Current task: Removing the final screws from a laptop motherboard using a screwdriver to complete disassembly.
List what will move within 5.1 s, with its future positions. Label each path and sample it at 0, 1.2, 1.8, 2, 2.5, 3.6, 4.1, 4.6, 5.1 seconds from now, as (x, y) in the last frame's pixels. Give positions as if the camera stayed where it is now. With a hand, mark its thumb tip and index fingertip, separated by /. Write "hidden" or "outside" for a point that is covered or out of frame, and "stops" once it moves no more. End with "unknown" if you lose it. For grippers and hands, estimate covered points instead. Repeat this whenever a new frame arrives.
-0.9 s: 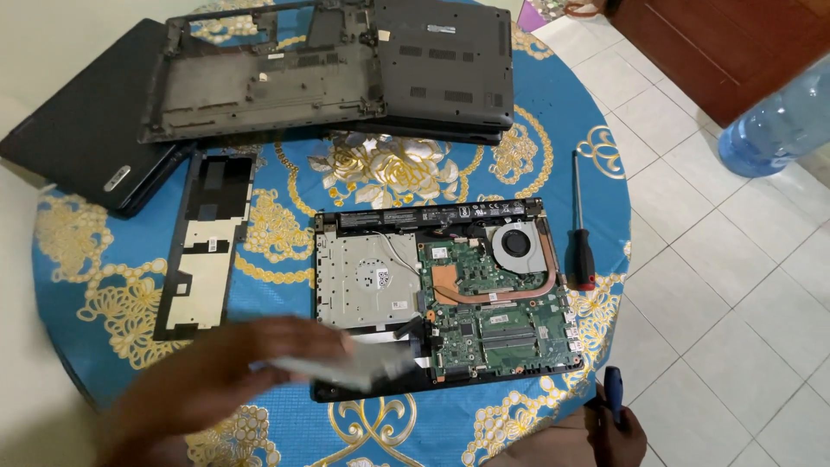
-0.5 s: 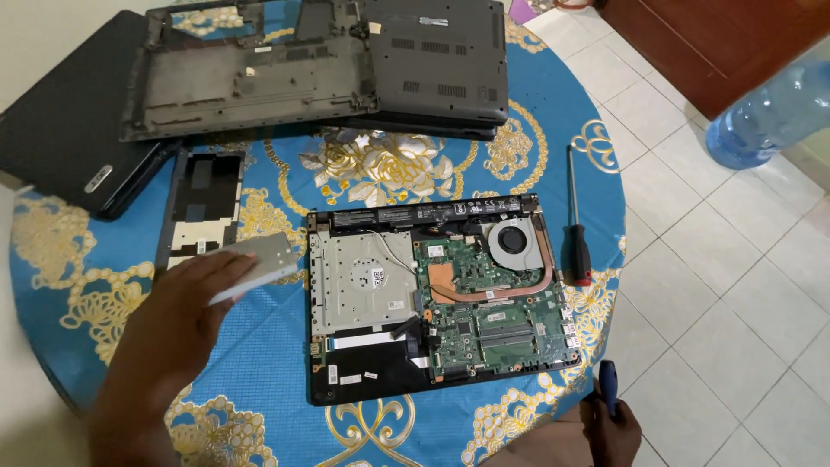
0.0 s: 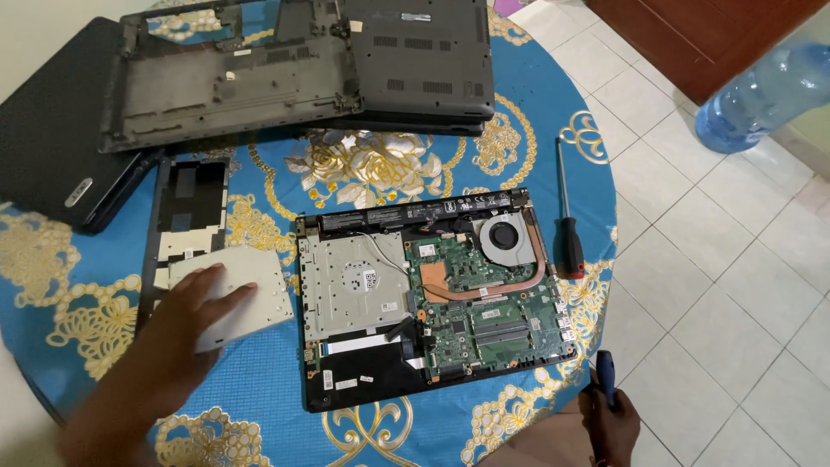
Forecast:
blue-handled screwdriver: (607, 390) (615, 390) (614, 389) (619, 391) (769, 447) (587, 245) (511, 252) (500, 256) (508, 253)
thin white and black wires: (384, 256) (409, 249) (388, 217) (408, 226) (437, 276) (466, 222) (468, 231) (467, 240) (475, 226)
left hand: (212, 356)/(254, 290) (396, 275)/(397, 270) (359, 210)/(358, 211) (395, 230)/(401, 217) (418, 261)/(428, 265) (455, 222)/(462, 215) (458, 235)/(469, 222) (455, 244)/(470, 230) (446, 238)/(474, 230)
right hand: (594, 390)/(587, 400) (605, 397)/(598, 401) (601, 394)/(595, 400) (603, 390)/(595, 399) (764, 438)/(747, 422) (554, 230)/(571, 235) (473, 244)/(482, 234) (456, 256)/(474, 244) (480, 240)/(483, 243)

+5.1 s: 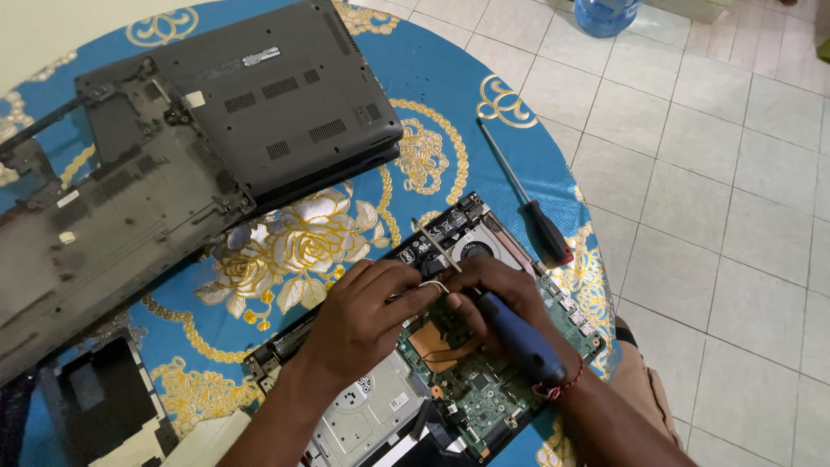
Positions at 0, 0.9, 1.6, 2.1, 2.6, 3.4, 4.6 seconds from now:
blue-handled screwdriver: (486, 301) (546, 279) (547, 260) (547, 256) (562, 251) (545, 264) (535, 271)
thin white and black wires: (434, 284) (426, 277) (425, 288) (422, 291) (420, 293) (424, 303) (428, 302)
left hand: (407, 308)/(435, 289) (414, 284)/(422, 279) (417, 293)/(424, 289) (420, 294)/(429, 286) (415, 299)/(423, 297) (423, 302)/(433, 299) (426, 304)/(428, 300)
right hand: (448, 301)/(453, 301) (511, 249)/(492, 229) (526, 249)/(506, 247) (519, 251)/(500, 258) (547, 244)/(520, 266) (518, 255)/(505, 275) (500, 265)/(496, 282)

